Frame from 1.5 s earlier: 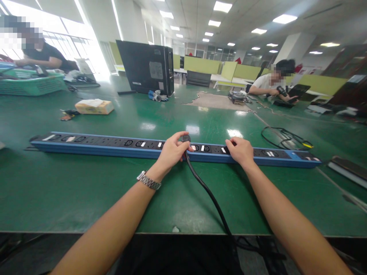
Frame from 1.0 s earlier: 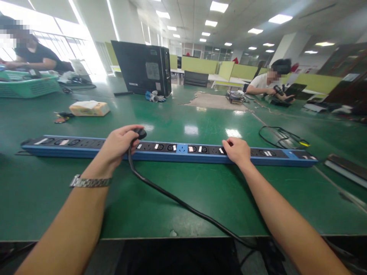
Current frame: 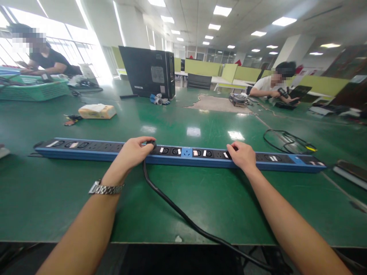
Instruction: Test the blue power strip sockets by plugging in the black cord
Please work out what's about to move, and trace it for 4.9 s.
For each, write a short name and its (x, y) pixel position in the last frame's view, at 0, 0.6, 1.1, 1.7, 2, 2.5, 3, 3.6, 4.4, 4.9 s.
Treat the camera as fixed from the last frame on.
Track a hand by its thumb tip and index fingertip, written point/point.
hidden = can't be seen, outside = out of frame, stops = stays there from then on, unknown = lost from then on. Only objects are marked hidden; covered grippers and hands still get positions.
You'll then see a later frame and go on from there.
black power cord with plug: (151, 144) (150, 144) (150, 145) (151, 149) (127, 127) (87, 143) (90, 142) (94, 145) (144, 141) (153, 145)
left hand: (153, 145)/(157, 142) (151, 144)/(154, 141) (151, 145)/(156, 141) (155, 152)/(158, 145) (131, 133)/(125, 121) (84, 143)/(87, 138) (88, 143)/(92, 138) (95, 146)/(95, 139) (140, 139)/(145, 137) (154, 144)/(153, 143)

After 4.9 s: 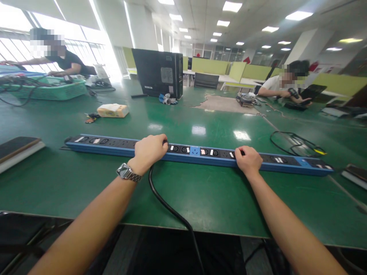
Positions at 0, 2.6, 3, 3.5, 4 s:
black power cord with plug: (165, 144) (191, 149) (195, 148) (196, 150) (193, 151)
left hand: (166, 143)/(165, 142) (195, 149)/(195, 146) (198, 148)/(198, 146) (199, 142)/(194, 146) (188, 146)/(187, 146)

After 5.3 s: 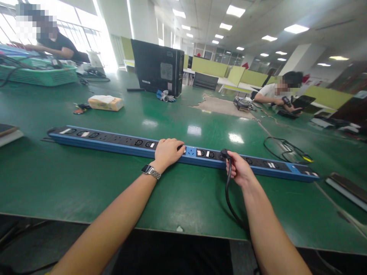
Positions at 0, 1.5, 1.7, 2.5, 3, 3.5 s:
black power cord with plug: (225, 154) (249, 146) (262, 159) (262, 159) (264, 162) (262, 159)
right hand: (226, 151)/(229, 162) (254, 151)/(250, 152) (268, 162)/(265, 165) (267, 162)/(270, 170) (269, 164)/(272, 173) (267, 159)/(271, 169)

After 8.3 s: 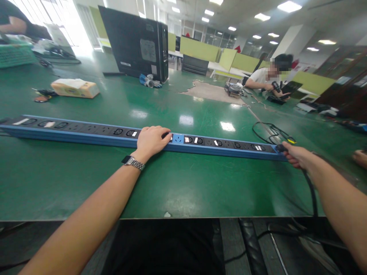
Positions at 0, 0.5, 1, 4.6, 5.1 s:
black power cord with plug: hidden (282, 150) (279, 142) (274, 147) (272, 148)
left hand: (171, 134)/(170, 132) (171, 134)/(170, 133) (171, 134)/(170, 133) (178, 142)/(173, 133) (181, 138)/(170, 137)

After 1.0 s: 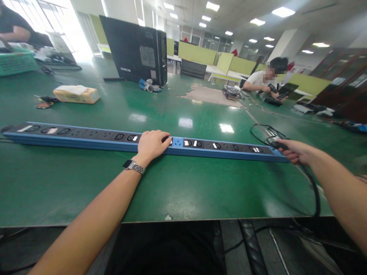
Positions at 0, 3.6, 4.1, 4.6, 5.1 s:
black power cord with plug: (276, 144) (272, 149) (271, 150) (268, 151) (267, 150)
left hand: (171, 138)/(170, 137) (179, 146)/(173, 137) (181, 142)/(171, 141) (182, 149)/(175, 137) (181, 150)/(174, 137)
right hand: (277, 142)/(281, 150) (274, 145)/(271, 157) (268, 144)/(276, 152) (266, 146)/(271, 152) (266, 147)/(268, 154)

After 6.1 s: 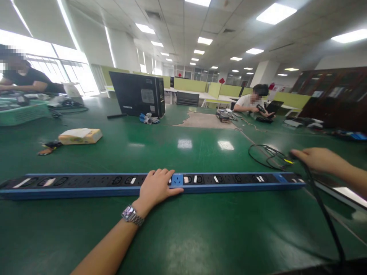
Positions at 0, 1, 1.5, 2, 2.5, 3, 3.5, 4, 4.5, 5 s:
black power cord with plug: (264, 175) (252, 178) (249, 179) (216, 180) (211, 178) (211, 179) (212, 178) (213, 180) (212, 179) (213, 176)

